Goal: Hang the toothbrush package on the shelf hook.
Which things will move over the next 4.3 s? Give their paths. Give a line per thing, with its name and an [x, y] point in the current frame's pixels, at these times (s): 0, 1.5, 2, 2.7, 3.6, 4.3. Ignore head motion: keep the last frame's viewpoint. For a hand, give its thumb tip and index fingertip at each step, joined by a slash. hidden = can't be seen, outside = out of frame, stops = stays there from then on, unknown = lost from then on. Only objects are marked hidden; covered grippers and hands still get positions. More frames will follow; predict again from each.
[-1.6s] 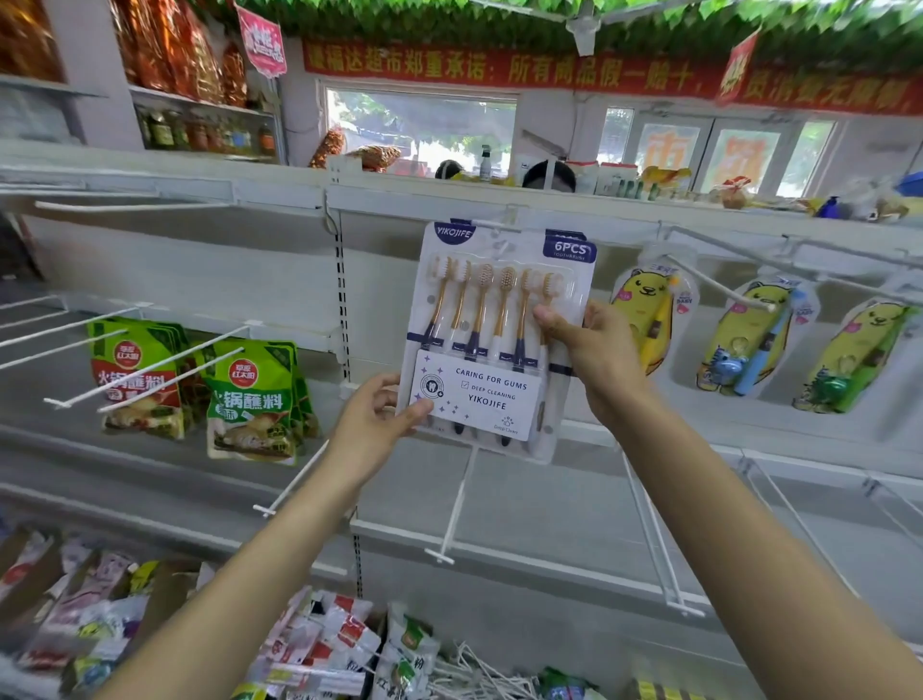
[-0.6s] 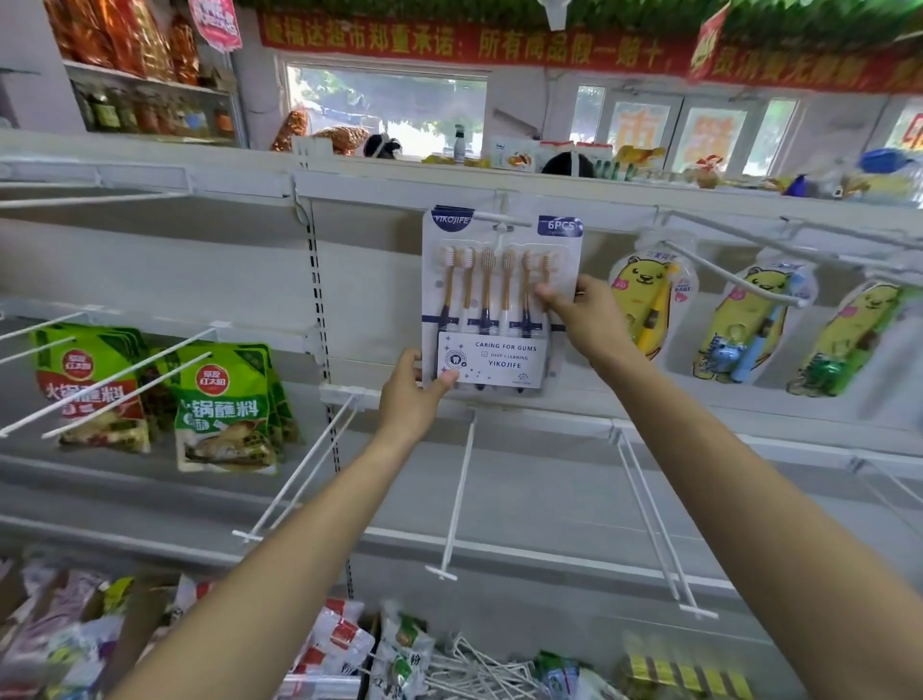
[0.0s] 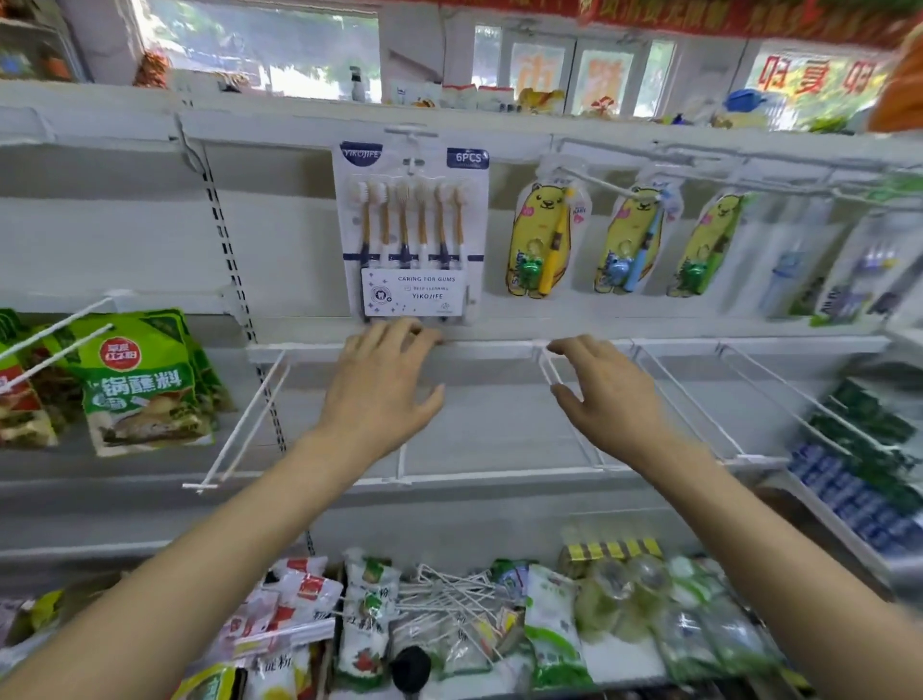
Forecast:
left hand: [439, 386]/[432, 342] outside outside outside outside outside
right hand: [556, 386]/[553, 348] outside outside outside outside outside

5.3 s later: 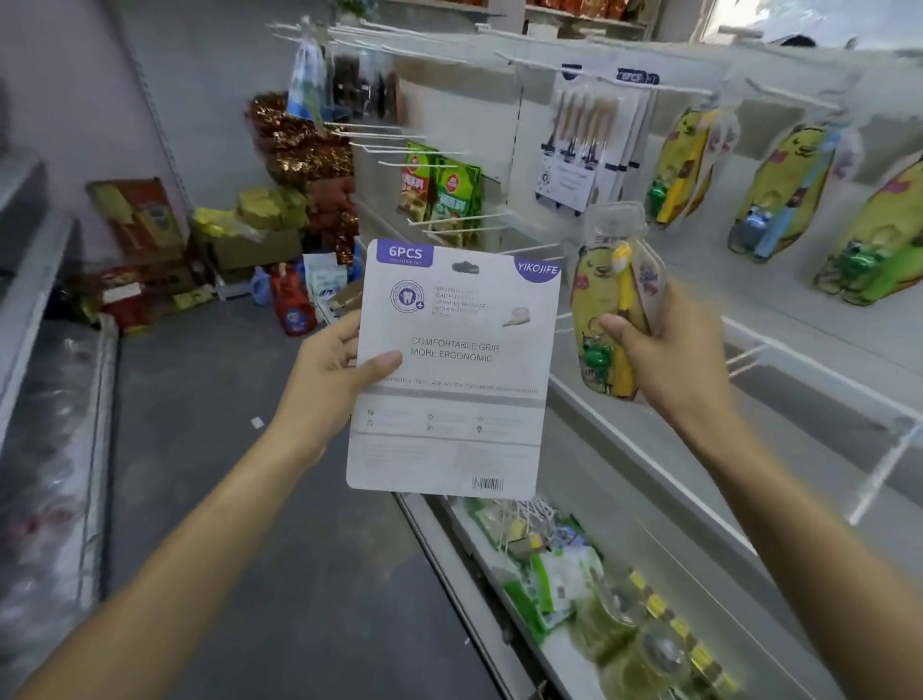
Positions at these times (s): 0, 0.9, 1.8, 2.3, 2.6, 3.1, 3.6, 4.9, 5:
white six-pack of toothbrushes: [453, 371] [437, 280] [412, 272] [436, 267] [453, 255] [477, 255] [478, 247] [495, 200] [496, 198]
yellow children's toothbrush pack: [613, 306] [559, 204] [554, 157] [595, 156] [638, 155] [666, 157] [667, 148] stops
left hand: [396, 357]/[399, 315] [400, 249]/[414, 223] [380, 232]/[401, 211] [406, 228]/[424, 208] [420, 220]/[434, 196] [443, 223]/[455, 198] [441, 209]/[456, 189] [425, 187]/[433, 152] [419, 188]/[436, 172]
right hand: [599, 313]/[624, 293] [546, 207]/[566, 190] [551, 154]/[571, 140] [599, 151]/[614, 138] [641, 153]/[651, 140] [666, 154]/[679, 152] [642, 201]/[718, 179] [483, 170]/[466, 167] [479, 159]/[467, 153]

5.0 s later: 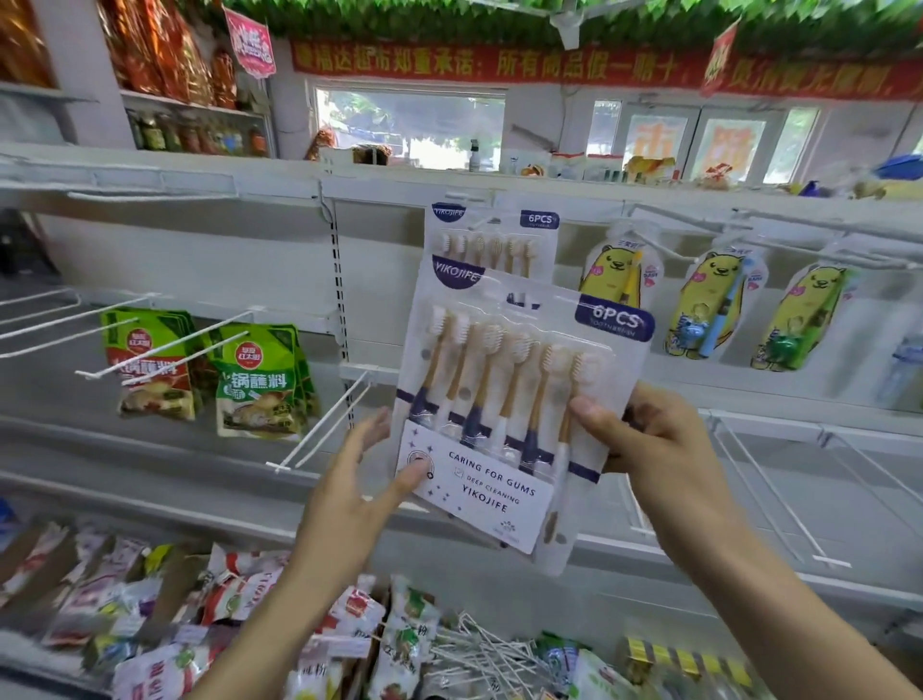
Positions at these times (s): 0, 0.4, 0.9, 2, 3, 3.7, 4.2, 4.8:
white six-pack of toothbrushes: [516, 408] [457, 365] [476, 328] [487, 296] [486, 286] [486, 286] hidden hidden
left hand: [429, 460]/[396, 404] [375, 463]/[364, 432] [397, 413]/[385, 389] [444, 348]/[432, 343] [481, 423]/[479, 370] outside outside outside
right hand: [581, 397]/[560, 395] [516, 346]/[497, 341] [530, 303]/[512, 302] [526, 267]/[519, 269] [584, 437]/[584, 394] outside outside outside

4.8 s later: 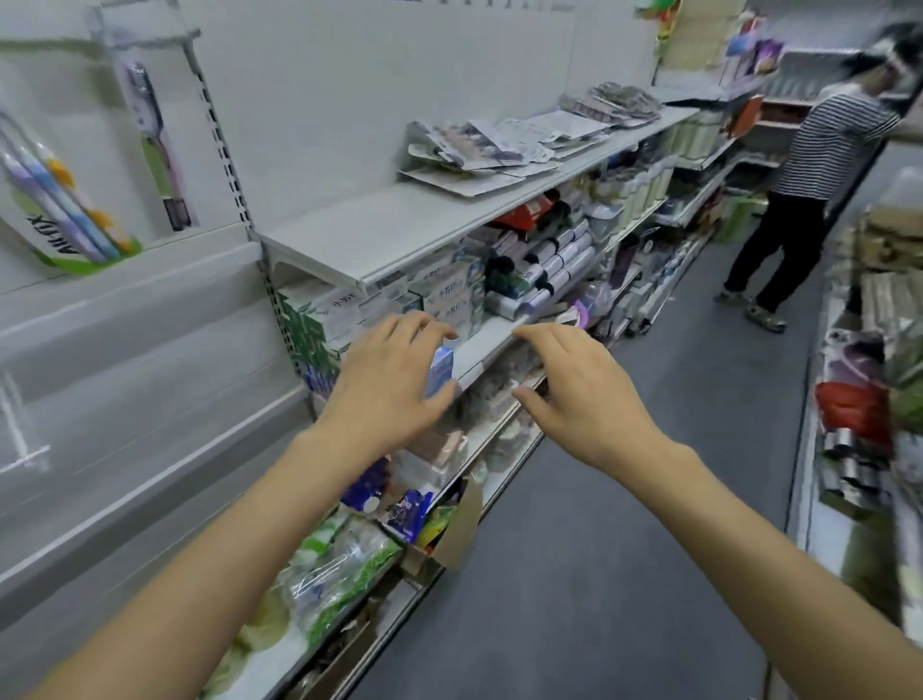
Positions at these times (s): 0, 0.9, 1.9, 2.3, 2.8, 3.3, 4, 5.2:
white six-pack of toothbrushes: [469, 143] [469, 143] [470, 149] [479, 121] [458, 122] [454, 132] [478, 178] [349, 355]
slim pink toothbrush pack: hidden hidden hidden hidden hidden [484, 168] [479, 136] [372, 252]
left hand: [449, 379]/[447, 336] [553, 242]/[546, 222] [467, 149]/[441, 147] [492, 117]/[467, 101] [484, 125]/[474, 119] [453, 143]/[451, 147] [468, 207]/[468, 204] [318, 419]/[304, 410]
right hand: [518, 388]/[520, 331] [603, 244]/[597, 214] [537, 159]/[526, 137] [521, 152]/[508, 130] [520, 154]/[503, 128] [491, 165]/[482, 155] [489, 147]/[476, 147] [404, 257]/[367, 230]

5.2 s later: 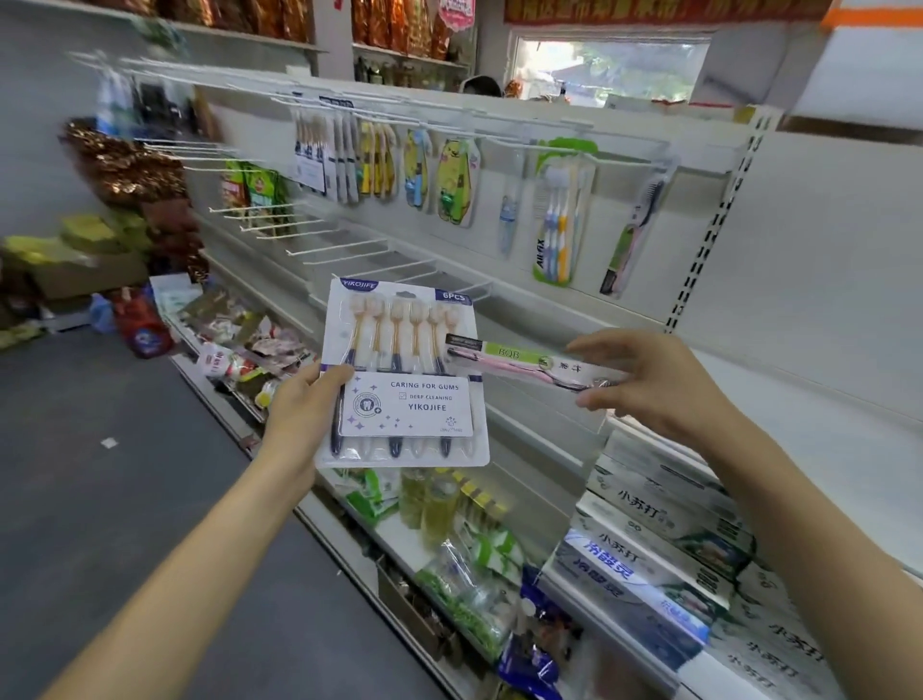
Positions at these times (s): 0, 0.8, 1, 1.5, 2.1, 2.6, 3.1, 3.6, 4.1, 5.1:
white six-pack of toothbrushes: [404, 372] [294, 293] [300, 283] [375, 250] [418, 266] [444, 283] [444, 282] [429, 265] [417, 263] [222, 259]
slim pink toothbrush pack: [541, 365] [420, 251] [425, 259] [492, 256] [550, 245] [542, 227] [576, 233] [616, 222] [629, 223] hidden
left hand: [348, 367]/[362, 363] [254, 300]/[255, 291] [256, 287]/[259, 280] [336, 245]/[345, 244] [373, 254]/[401, 257] [401, 280]/[418, 266] [399, 278]/[413, 261] [384, 265]/[395, 250] [370, 266]/[381, 253] [172, 274]/[182, 254]
right hand: [573, 402]/[565, 351] [431, 228]/[447, 213] [425, 217]/[432, 206] [506, 204]/[513, 202] [569, 190]/[578, 189] [563, 177]/[569, 175] [591, 173]/[599, 175] [631, 172]/[631, 193] [621, 190]/[642, 213] [262, 246]/[278, 231]

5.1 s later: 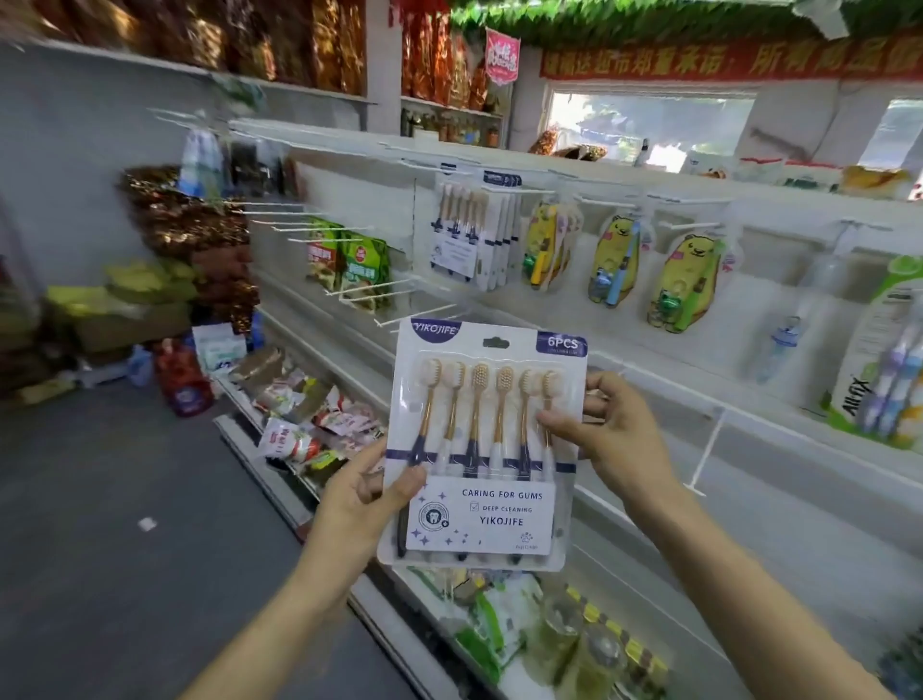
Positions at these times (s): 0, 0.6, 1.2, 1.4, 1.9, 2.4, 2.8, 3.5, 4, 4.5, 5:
white six-pack of toothbrushes: [486, 442] [328, 367] [317, 292] [326, 287] [332, 241] [372, 219] [383, 213] [402, 222] [433, 224] [454, 223] [455, 219]
left hand: [423, 475]/[425, 432] [277, 430]/[270, 403] [281, 335]/[276, 316] [291, 324]/[290, 306] [294, 273]/[301, 256] [337, 249]/[344, 233] [347, 245]/[354, 229] [367, 248]/[368, 231] [398, 247]/[403, 237] [421, 244]/[424, 234] [410, 267]/[411, 252]
right hand: [541, 419]/[560, 394] [364, 341]/[379, 317] [347, 276]/[359, 257] [354, 272]/[363, 253] [345, 231]/[360, 218] [381, 206]/[395, 191] [392, 202]/[410, 190] [419, 209]/[435, 201] [449, 211]/[463, 203] [468, 211]/[481, 205] [467, 237]/[487, 231]

